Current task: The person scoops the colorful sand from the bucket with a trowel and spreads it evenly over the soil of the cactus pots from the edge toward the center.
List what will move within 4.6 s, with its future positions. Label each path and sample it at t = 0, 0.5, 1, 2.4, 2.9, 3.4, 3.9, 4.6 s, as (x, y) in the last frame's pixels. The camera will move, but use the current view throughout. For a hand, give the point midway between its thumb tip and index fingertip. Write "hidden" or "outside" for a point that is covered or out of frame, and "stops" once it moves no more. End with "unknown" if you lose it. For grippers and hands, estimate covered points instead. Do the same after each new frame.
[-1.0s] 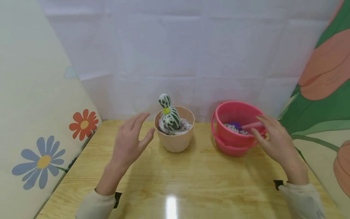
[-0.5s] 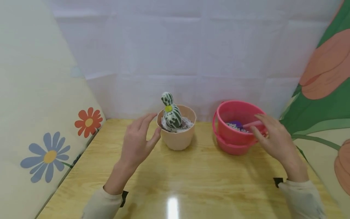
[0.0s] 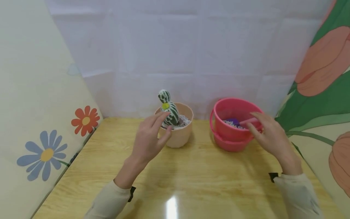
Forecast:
left hand: (159, 120) (181, 121) (198, 124) (212, 119) stops
right hand: (235, 119) (236, 118) (239, 118) (237, 119) (235, 117) (230, 121) (227, 124) unknown

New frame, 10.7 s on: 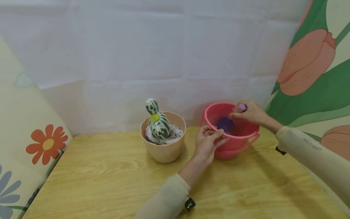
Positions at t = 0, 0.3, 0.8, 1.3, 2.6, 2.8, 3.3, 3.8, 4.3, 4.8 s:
purple trowel with pink handle: (231, 118) (232, 118) (237, 120) (234, 120) (238, 122) (240, 121) (241, 119) (248, 115) (252, 114) (249, 113)
right hand: (219, 115) (220, 116) (224, 119) (221, 119) (229, 116) (231, 115) (235, 113) (243, 111) stops

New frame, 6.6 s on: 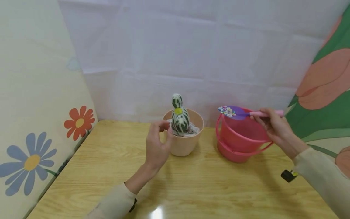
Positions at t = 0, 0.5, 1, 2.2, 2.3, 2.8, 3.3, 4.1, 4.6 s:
purple trowel with pink handle: (249, 114) (236, 111) (225, 111) (215, 111) (215, 112) (217, 108) (229, 108) (257, 111) (262, 116)
left hand: (159, 126) (154, 120) (157, 123) unknown
right hand: (245, 109) (232, 107) (220, 107) (208, 107) (208, 106) (209, 103) (221, 102) (249, 105) (252, 111)

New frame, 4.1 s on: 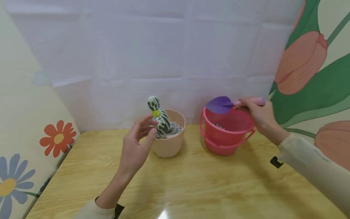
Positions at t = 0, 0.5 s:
purple trowel with pink handle: (234, 104) (241, 108)
left hand: (144, 122) (188, 127)

